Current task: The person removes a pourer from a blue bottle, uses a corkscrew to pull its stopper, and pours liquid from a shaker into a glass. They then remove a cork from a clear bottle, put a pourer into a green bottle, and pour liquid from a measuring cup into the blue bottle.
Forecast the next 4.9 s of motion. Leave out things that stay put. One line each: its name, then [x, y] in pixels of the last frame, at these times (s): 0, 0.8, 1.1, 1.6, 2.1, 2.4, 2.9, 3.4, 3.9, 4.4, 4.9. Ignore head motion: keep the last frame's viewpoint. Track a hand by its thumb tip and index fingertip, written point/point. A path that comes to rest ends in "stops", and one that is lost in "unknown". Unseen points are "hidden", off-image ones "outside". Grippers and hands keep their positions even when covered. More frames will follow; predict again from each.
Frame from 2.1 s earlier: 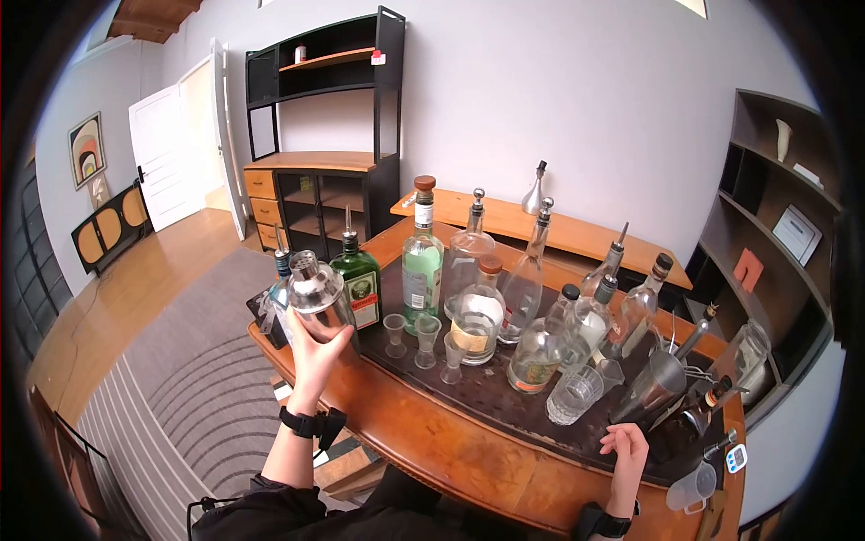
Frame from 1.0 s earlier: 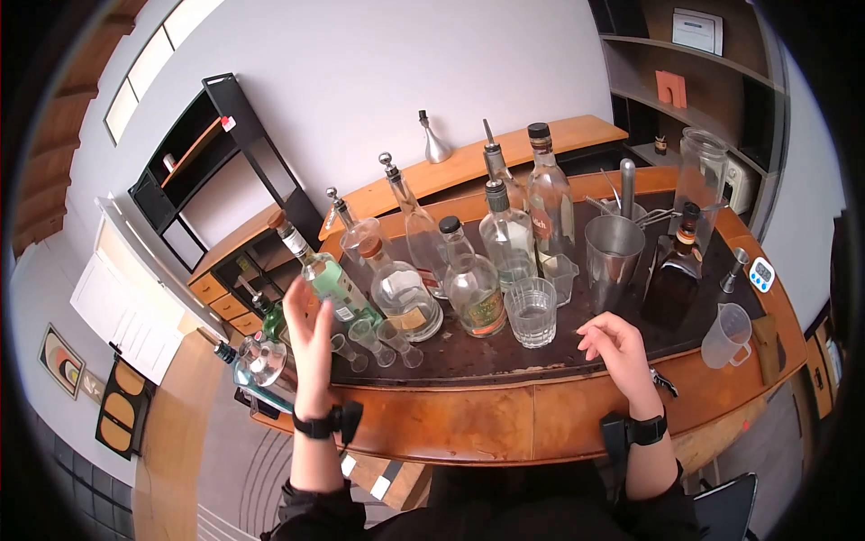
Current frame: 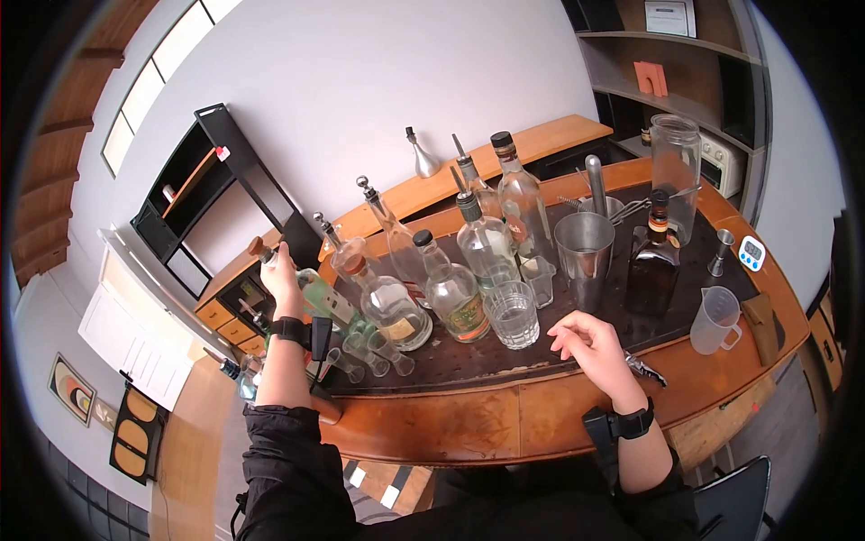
pale green Bacardi rum bottle: [319, 296] [365, 365] [407, 394] [421, 396] [425, 395] [432, 385] [438, 381] [441, 376] [437, 387] [442, 385] [455, 386]
cork stopper with a brown wooden cap: [257, 246] [254, 303] [311, 338] [339, 356] [310, 342] [292, 333] hidden hidden hidden [301, 334] hidden
left hand: [282, 241]/[284, 255] [314, 305]/[311, 330] [379, 355]/[361, 372] [387, 382]/[378, 378] [383, 360]/[376, 309] [384, 340]/[380, 300] [391, 344]/[402, 323] [396, 345]/[395, 335] [390, 359]/[390, 336] [393, 350]/[397, 320] [413, 347]/[395, 297]
right hand: [560, 333]/[553, 336] [559, 329]/[551, 334] [559, 327]/[551, 333] [349, 326]/[333, 307] [292, 396]/[295, 370] [295, 360]/[291, 345] [320, 322]/[329, 315] [304, 266]/[323, 262] [302, 332]/[299, 329] [306, 340]/[301, 330] [262, 375]/[299, 364]

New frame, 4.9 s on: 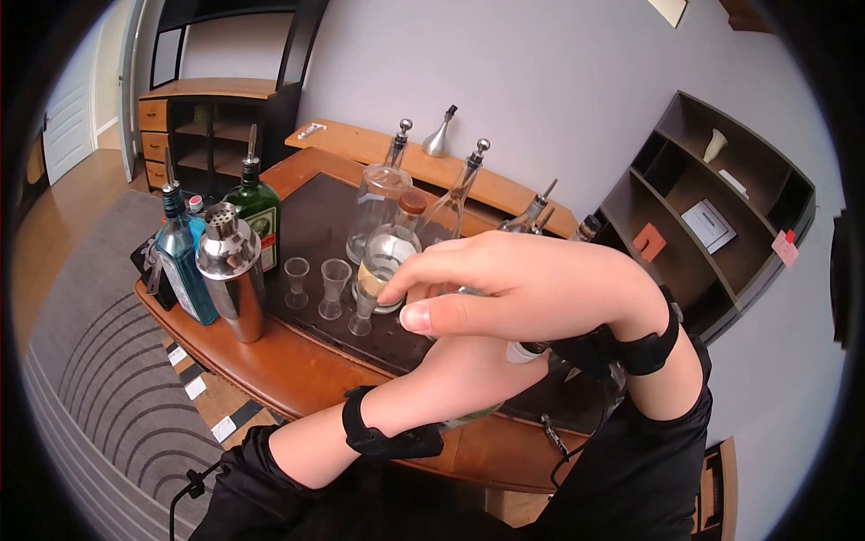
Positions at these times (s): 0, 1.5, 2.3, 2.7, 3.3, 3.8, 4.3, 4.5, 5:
pale green Bacardi rum bottle: [484, 398] [505, 393] [517, 400] [514, 400] [523, 401] [511, 392] [504, 397] stops
cork stopper with a brown wooden cap: hidden [549, 305] [546, 321] [551, 304] [568, 310] [557, 296] [563, 300] [566, 302] [573, 306]
left hand: [540, 363]/[537, 306] [542, 359]/[547, 340] [546, 362]/[544, 349] [548, 356]/[538, 346] [551, 359]/[540, 359] [536, 353]/[528, 354] [578, 333]/[580, 316] [577, 312]/[571, 300] [579, 330]/[567, 291]
right hand: [410, 318]/[404, 308] [546, 314]/[562, 303] [551, 326]/[554, 315] [550, 313]/[570, 297] [559, 336]/[564, 298] [557, 330]/[543, 285] [500, 380]/[493, 356] [492, 366]/[487, 351] [493, 371]/[489, 355]

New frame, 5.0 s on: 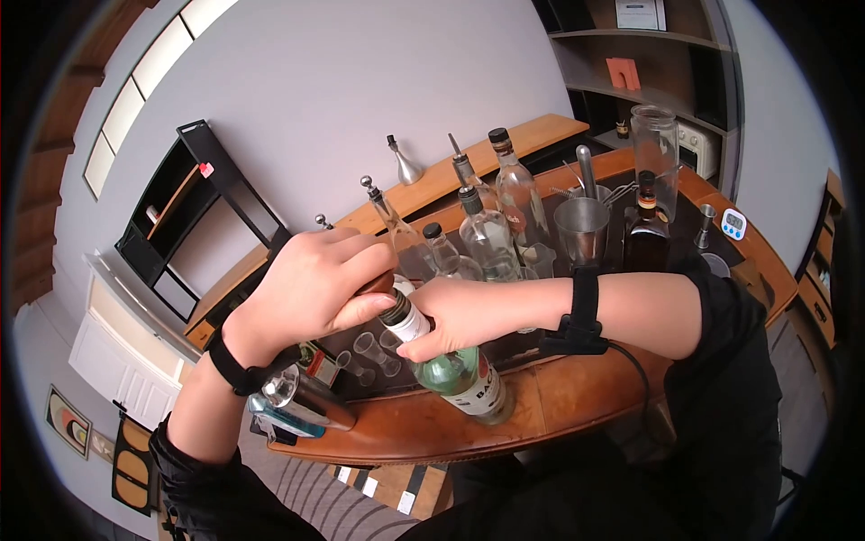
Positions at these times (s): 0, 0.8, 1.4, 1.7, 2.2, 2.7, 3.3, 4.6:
cork stopper with a brown wooden cap: [380, 284] [358, 261] [343, 246] [344, 269] hidden hidden hidden [391, 268]
left hand: [397, 296]/[374, 276] [398, 287]/[384, 279] [342, 204]/[351, 254] [333, 219]/[338, 256] [404, 256]/[388, 259] [415, 256]/[398, 263] [407, 262]/[387, 271] [395, 235]/[382, 259]
right hand: [405, 358]/[419, 342] [406, 359]/[419, 345] [408, 353]/[422, 338] [408, 346]/[414, 331] [413, 345]/[425, 333] [412, 343]/[427, 329] [412, 345]/[421, 333] [402, 332]/[408, 319]

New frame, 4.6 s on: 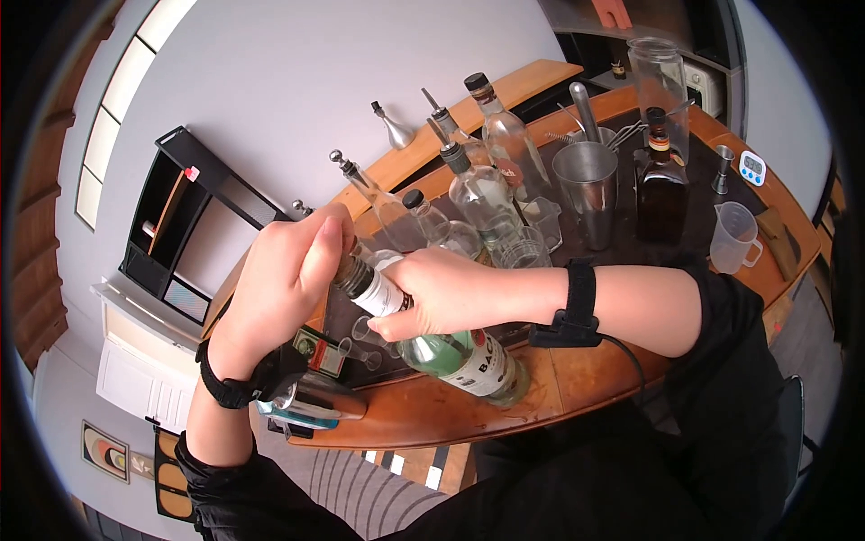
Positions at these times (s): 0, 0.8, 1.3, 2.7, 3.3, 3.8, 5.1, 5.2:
pale green Bacardi rum bottle: [441, 345] [447, 354] [445, 353] [444, 362] [445, 348] [292, 322] [322, 296] [322, 295]
cork stopper with a brown wooden cap: [346, 262] [313, 252] [341, 272] [333, 270] [366, 267] [162, 259] [257, 247] [256, 247]
left hand: [340, 224]/[337, 251] [299, 199]/[316, 243] [332, 234]/[329, 251] [341, 283]/[339, 230] [478, 393]/[404, 312] [302, 322]/[260, 300] [324, 278]/[294, 289] [323, 278]/[294, 288]
right hand: [377, 331]/[388, 310] [384, 344]/[395, 320] [385, 343]/[396, 319] [389, 352]/[399, 323] [549, 262]/[553, 272] [566, 250]/[575, 266] [563, 257]/[575, 271] [563, 257]/[575, 271]

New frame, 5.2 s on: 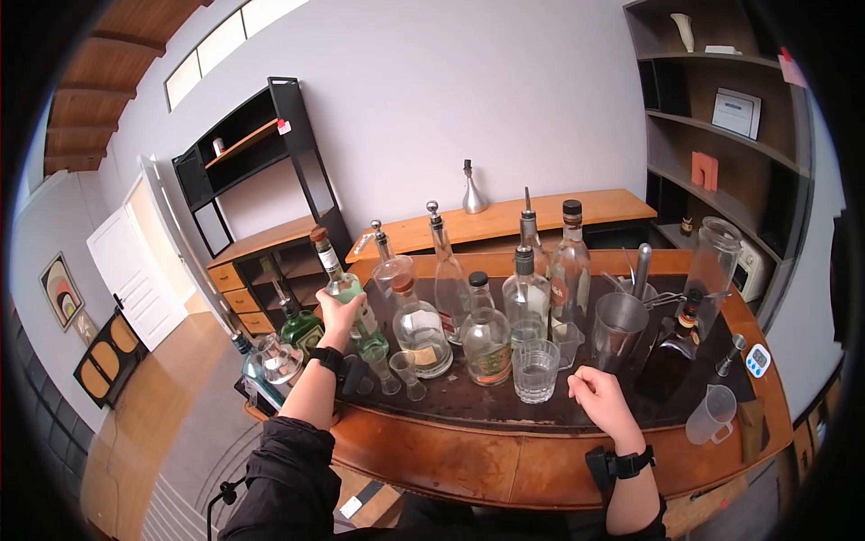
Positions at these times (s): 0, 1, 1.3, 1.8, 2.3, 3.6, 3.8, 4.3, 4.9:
cork stopper with a brown wooden cap: [401, 283] [401, 283] [401, 283] [400, 278] [394, 275] [401, 280] [399, 280] [386, 264] [365, 274]
left hand: [362, 295]/[332, 288] [355, 414]/[356, 432] stops
right hand: [571, 380]/[574, 394] [513, 373]/[506, 381] [399, 318]/[397, 308] [389, 290]/[395, 277] [384, 278]/[384, 265] [390, 291]/[393, 280] [389, 290]/[389, 279] [375, 266]/[368, 256] [349, 275]/[343, 268]

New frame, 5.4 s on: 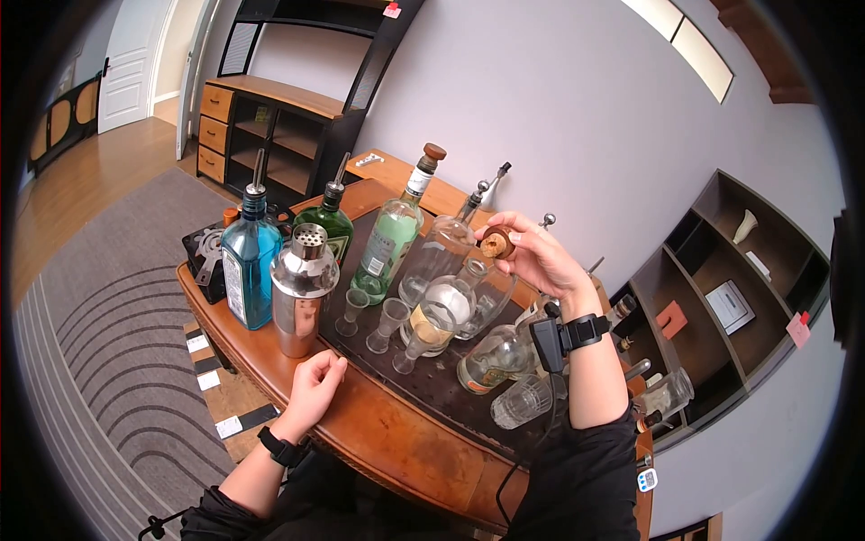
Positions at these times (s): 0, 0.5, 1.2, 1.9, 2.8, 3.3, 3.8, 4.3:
cork stopper with a brown wooden cap: [495, 243] [488, 249] [483, 259] stops
left hand: [345, 360]/[337, 379] [344, 360]/[338, 379] [346, 361]/[337, 378] [347, 363]/[340, 382] [335, 356]/[338, 384] [334, 354]/[335, 366] [342, 359]/[339, 387] [327, 355]/[321, 375]
right hand: [513, 228]/[493, 222] [486, 253]/[483, 239] [483, 266]/[486, 256] [514, 275]/[499, 255] [552, 388]/[540, 385] [583, 416]/[576, 427] [586, 416]/[583, 428] [585, 414]/[583, 429]

